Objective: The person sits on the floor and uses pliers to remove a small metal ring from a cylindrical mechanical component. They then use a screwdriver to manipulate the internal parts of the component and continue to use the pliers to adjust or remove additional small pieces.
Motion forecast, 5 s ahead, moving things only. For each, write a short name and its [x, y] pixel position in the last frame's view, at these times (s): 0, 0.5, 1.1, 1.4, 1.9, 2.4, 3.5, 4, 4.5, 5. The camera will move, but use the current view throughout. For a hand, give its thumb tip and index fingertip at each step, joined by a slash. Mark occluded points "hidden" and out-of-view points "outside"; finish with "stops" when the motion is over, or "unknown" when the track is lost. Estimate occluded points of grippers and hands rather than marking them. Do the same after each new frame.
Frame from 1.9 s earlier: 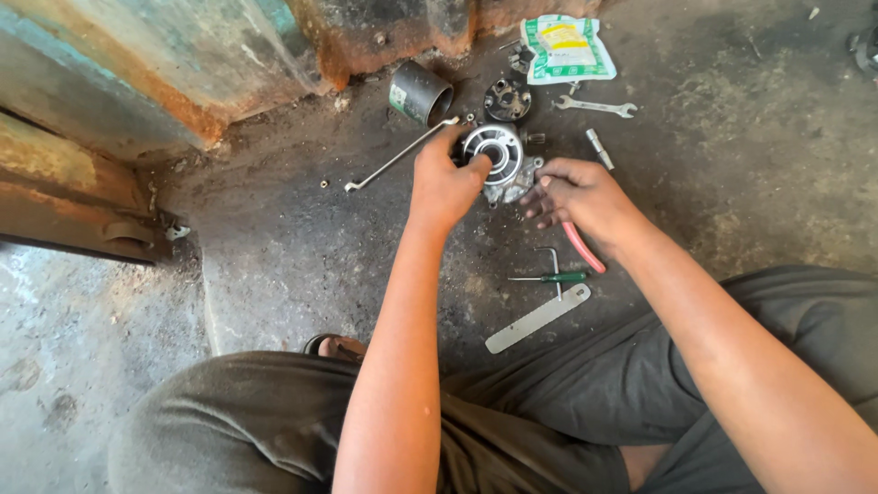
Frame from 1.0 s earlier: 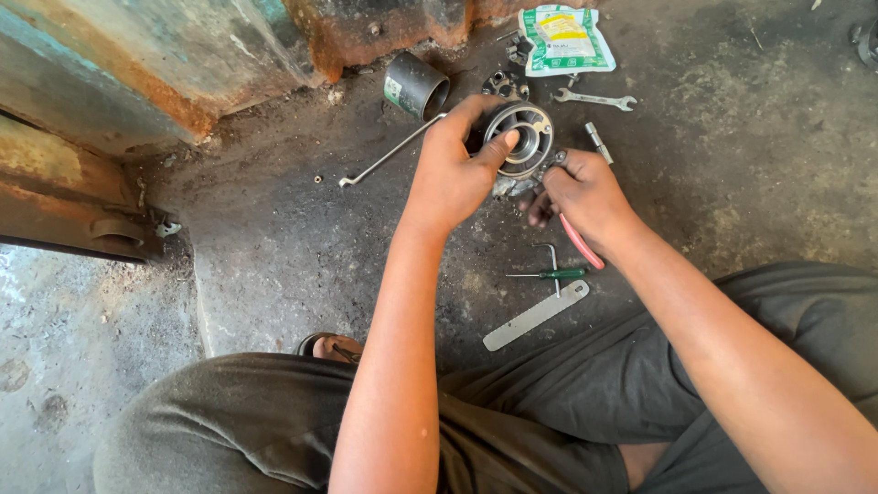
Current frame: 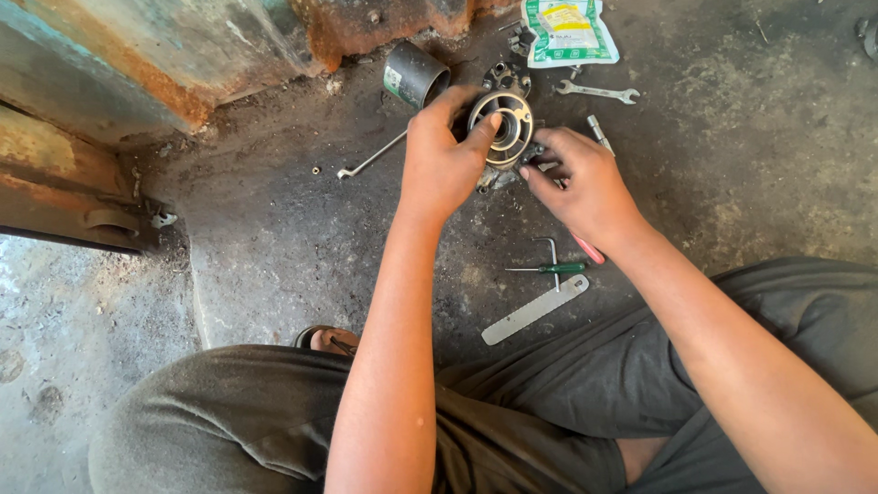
round silver metal housing: [501, 133] [491, 136] [441, 143] [454, 124] [459, 122] [475, 116] [467, 113] [493, 120] [463, 115] [466, 110]
green-handled screwdriver: [551, 268] [551, 268] [531, 192] [553, 163] [555, 168] [557, 167] [561, 160] [563, 165] [567, 154] [569, 161]
left hand: [495, 120]/[488, 98] [480, 118]/[474, 99] [412, 114]/[432, 109] [388, 86]/[442, 61] [387, 84]/[452, 68] [409, 81]/[462, 63] [407, 83]/[446, 57] [438, 97]/[481, 75] [391, 76]/[440, 60] [410, 68]/[447, 54]
right hand: [526, 173]/[529, 138] [528, 188]/[537, 157] [533, 215]/[538, 212] [531, 165]/[526, 143] [536, 165]/[548, 161] [543, 164]/[556, 165] [543, 154]/[552, 155] [551, 160]/[557, 160] [553, 146]/[564, 150] [548, 154]/[555, 151]

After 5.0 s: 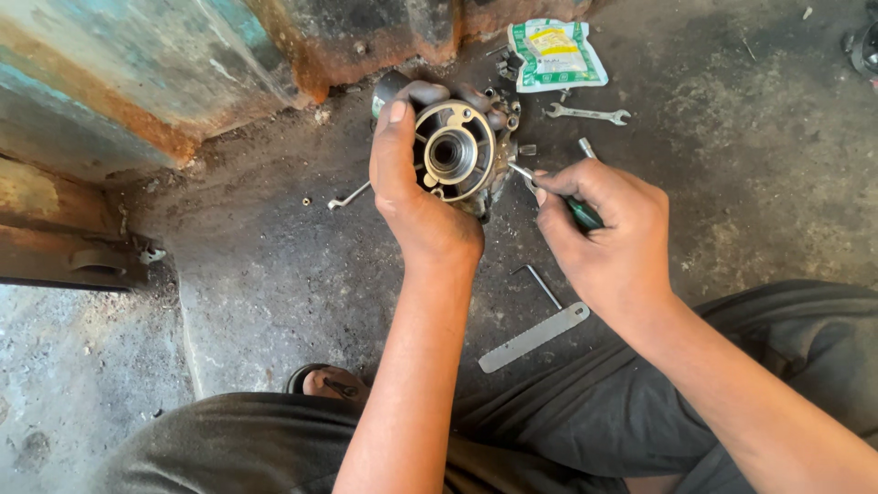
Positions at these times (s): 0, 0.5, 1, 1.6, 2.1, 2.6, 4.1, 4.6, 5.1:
round silver metal housing: [456, 152] [472, 163] [464, 157] [468, 158] [444, 160] [454, 152] [476, 159] [492, 161] [512, 156]
green-handled screwdriver: [567, 202] [566, 199] [561, 213] [554, 212] [549, 214] [582, 143] [546, 174] [553, 196] [538, 186]
left hand: [393, 112]/[433, 94] [406, 126]/[453, 109] [400, 122]/[442, 97] [411, 126]/[451, 102] [381, 133]/[412, 108] [384, 108]/[436, 91] [421, 104]/[489, 103] [441, 102]/[507, 105] [479, 104]/[528, 122]
right hand: [544, 193]/[551, 190] [547, 185]/[554, 191] [547, 196]/[550, 198] [543, 197]/[546, 196] [529, 199]/[530, 195] [560, 159]/[560, 162] [552, 181]/[554, 164] [533, 193]/[537, 180] [541, 193]/[545, 186]

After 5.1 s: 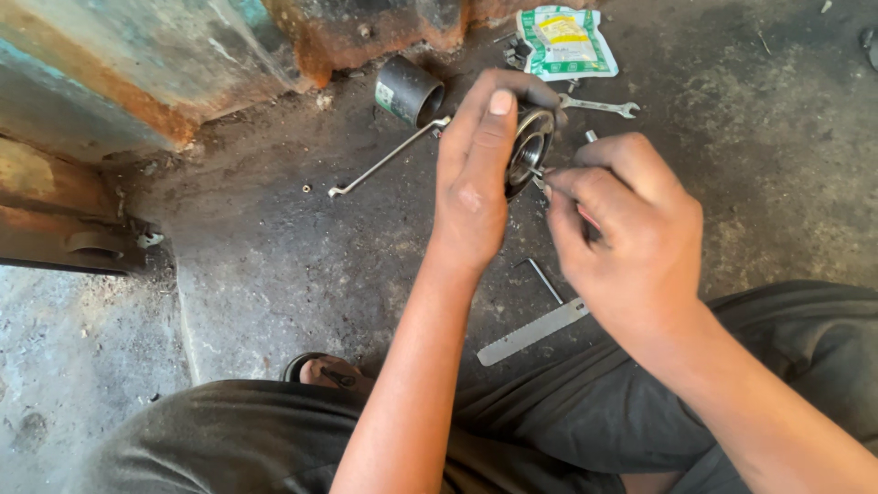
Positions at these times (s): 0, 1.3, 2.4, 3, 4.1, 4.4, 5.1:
round silver metal housing: [528, 151] [497, 246] stops
green-handled screwdriver: [553, 182] [525, 231] [515, 221] [501, 213] [495, 220] stops
red-handled pliers: [557, 212] [557, 212] [557, 212] [557, 212] [557, 212] [557, 212] [581, 251]
left hand: [495, 96]/[544, 116] [465, 227]/[472, 208] [480, 197]/[468, 181] [486, 234]/[488, 215] [504, 238]/[502, 214] [506, 233]/[491, 229] [510, 236]/[491, 224]
right hand: [555, 190]/[560, 183] [531, 242]/[520, 220] [541, 232]/[525, 218] [519, 225]/[522, 213] [490, 223]/[501, 158] [504, 217]/[529, 134] [592, 292]/[601, 164]

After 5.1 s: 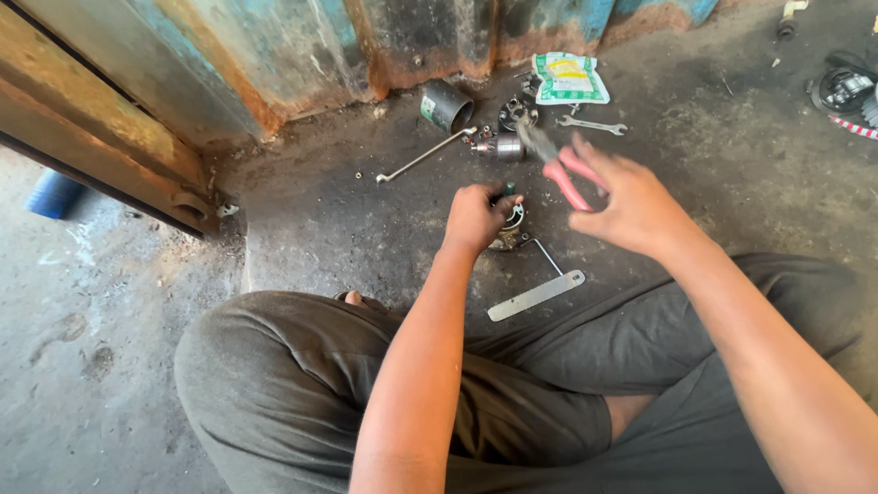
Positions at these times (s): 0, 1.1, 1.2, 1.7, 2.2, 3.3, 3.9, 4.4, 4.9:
red-handled pliers: [561, 165] [617, 131] [611, 133] [591, 137] [577, 151] [552, 170] [537, 167] [529, 197] [548, 124]
left hand: [519, 198]/[505, 193] [504, 203]/[495, 182] [501, 206]/[497, 184] [510, 183]/[499, 175] [508, 185]/[498, 181] [513, 189]/[502, 187] [512, 196]/[503, 190] stops
right hand: [575, 222]/[579, 130] [603, 189]/[627, 112] [598, 189]/[620, 115] [580, 192]/[599, 122] [569, 201]/[581, 137] [563, 210]/[576, 140] [543, 223]/[538, 141] [550, 240]/[535, 159] [556, 190]/[577, 101]

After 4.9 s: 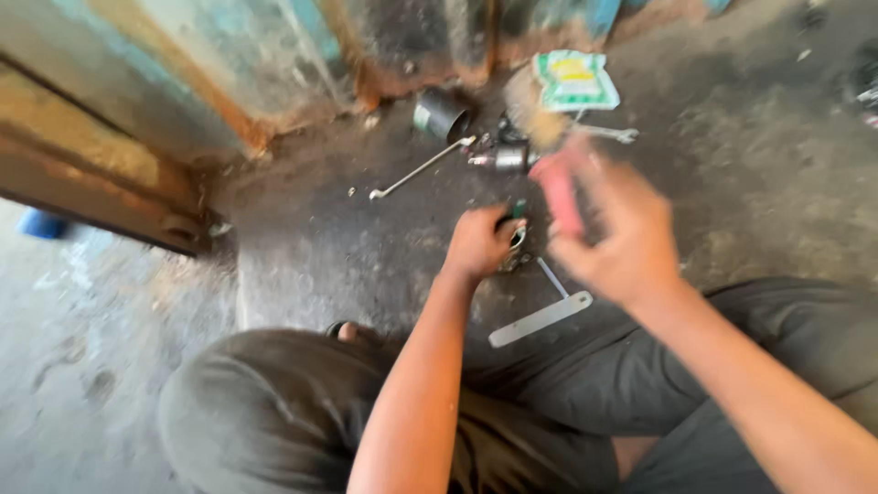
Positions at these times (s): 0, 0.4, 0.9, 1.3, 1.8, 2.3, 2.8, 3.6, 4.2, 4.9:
green-handled screwdriver: [517, 214] [510, 225] [515, 230] [507, 231] [497, 231] [507, 233] [508, 230] [508, 226] [507, 235] [506, 244]
red-handled pliers: [553, 165] [572, 179] [535, 229] [528, 227] [619, 159] [564, 187] [550, 208] [537, 235] [568, 192] [575, 185]
left hand: [522, 230]/[512, 224] [518, 234]/[512, 225] [517, 237]/[513, 228] [514, 238]/[511, 230] [519, 236]/[508, 231] [521, 233]/[503, 240] [519, 236]/[505, 238] [513, 240]/[501, 240] [516, 242]/[505, 246] [515, 245]/[505, 249]
right hand: [562, 240]/[583, 151] [573, 242]/[594, 158] [547, 262]/[543, 187] [548, 278]/[534, 205] [618, 226]/[641, 138] [563, 250]/[578, 168] [551, 262]/[558, 181] [550, 277]/[550, 198] [548, 260]/[562, 177] [555, 256]/[568, 177]

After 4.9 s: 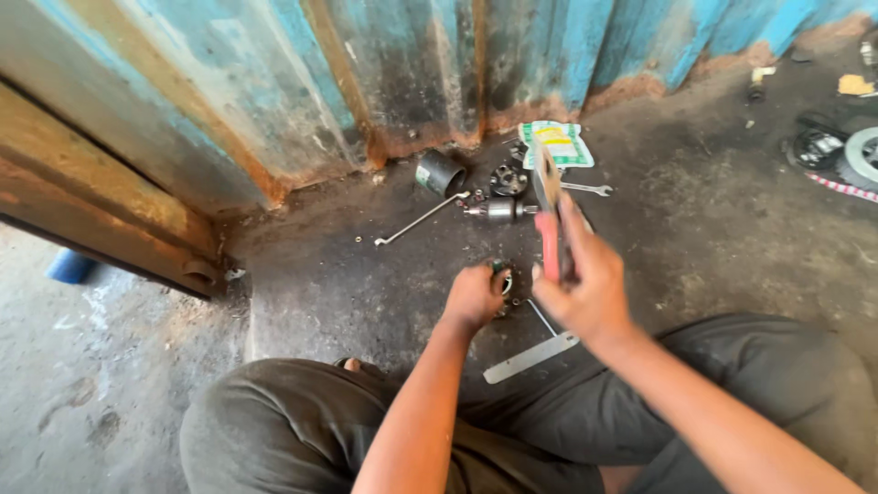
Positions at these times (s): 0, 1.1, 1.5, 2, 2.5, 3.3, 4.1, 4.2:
red-handled pliers: [551, 217] [539, 237] [529, 261] [506, 269] [527, 217] [555, 211] [543, 200] [594, 182]
left hand: [505, 271]/[496, 275] [503, 268]/[495, 269] [503, 271]/[496, 270] [502, 276]/[498, 266] [502, 274]/[495, 260] [503, 272]/[494, 253] [499, 284]/[499, 267] [502, 276]/[497, 258]
right hand: [538, 277]/[545, 210] [516, 279]/[527, 213] [521, 283]/[539, 216] [519, 309]/[513, 245] [535, 277]/[547, 210] [542, 279]/[573, 200] [545, 274]/[569, 186] [571, 247]/[608, 168]

